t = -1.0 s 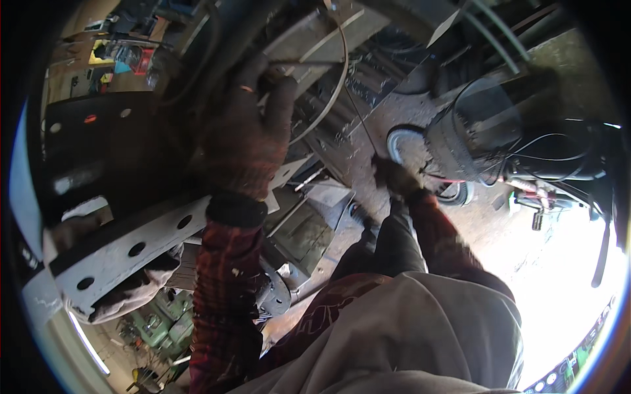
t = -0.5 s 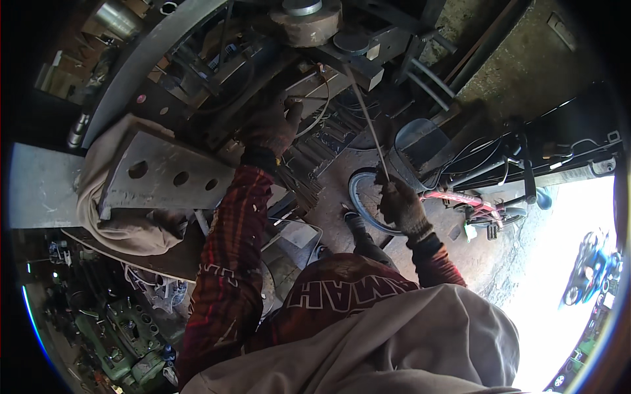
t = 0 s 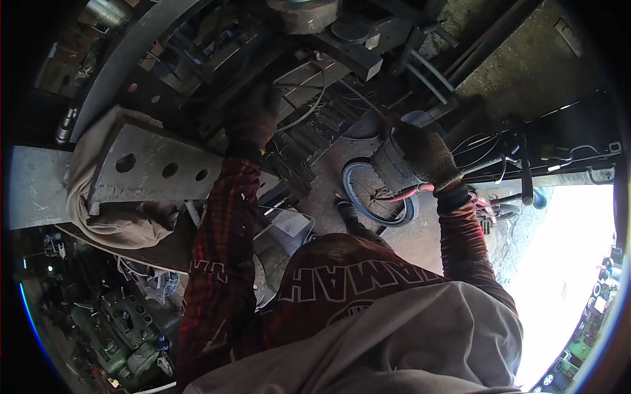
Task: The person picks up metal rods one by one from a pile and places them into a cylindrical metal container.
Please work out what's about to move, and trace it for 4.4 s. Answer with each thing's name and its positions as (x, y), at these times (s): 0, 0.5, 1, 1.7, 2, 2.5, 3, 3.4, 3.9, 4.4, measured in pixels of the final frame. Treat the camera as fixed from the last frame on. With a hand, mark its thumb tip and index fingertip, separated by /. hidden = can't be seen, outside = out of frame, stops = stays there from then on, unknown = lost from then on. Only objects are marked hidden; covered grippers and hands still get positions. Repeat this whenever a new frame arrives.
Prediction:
thin metal rod: (363, 99) (354, 95) (352, 91) (353, 93) (331, 99) (337, 90) (331, 90) (328, 86) stops
right hand: (404, 149)/(394, 130) (389, 147)/(383, 135) (391, 139)/(383, 131) (388, 130)/(377, 129) (326, 145)/(313, 146) (351, 145)/(342, 126) (326, 141)/(321, 121) (318, 110)/(314, 105) (326, 109)/(318, 95) (315, 100)/(312, 99)

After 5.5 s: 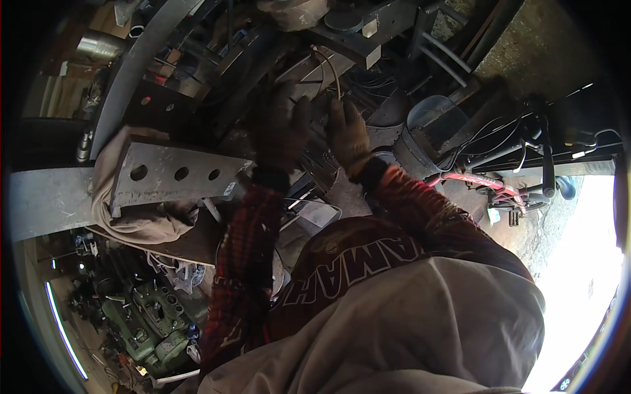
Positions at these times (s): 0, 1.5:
thin metal rod: (335, 77) (346, 84)
left hand: (302, 98)/(291, 85) (372, 159)/(356, 125)
right hand: (317, 115)/(323, 106) (363, 127)/(357, 115)

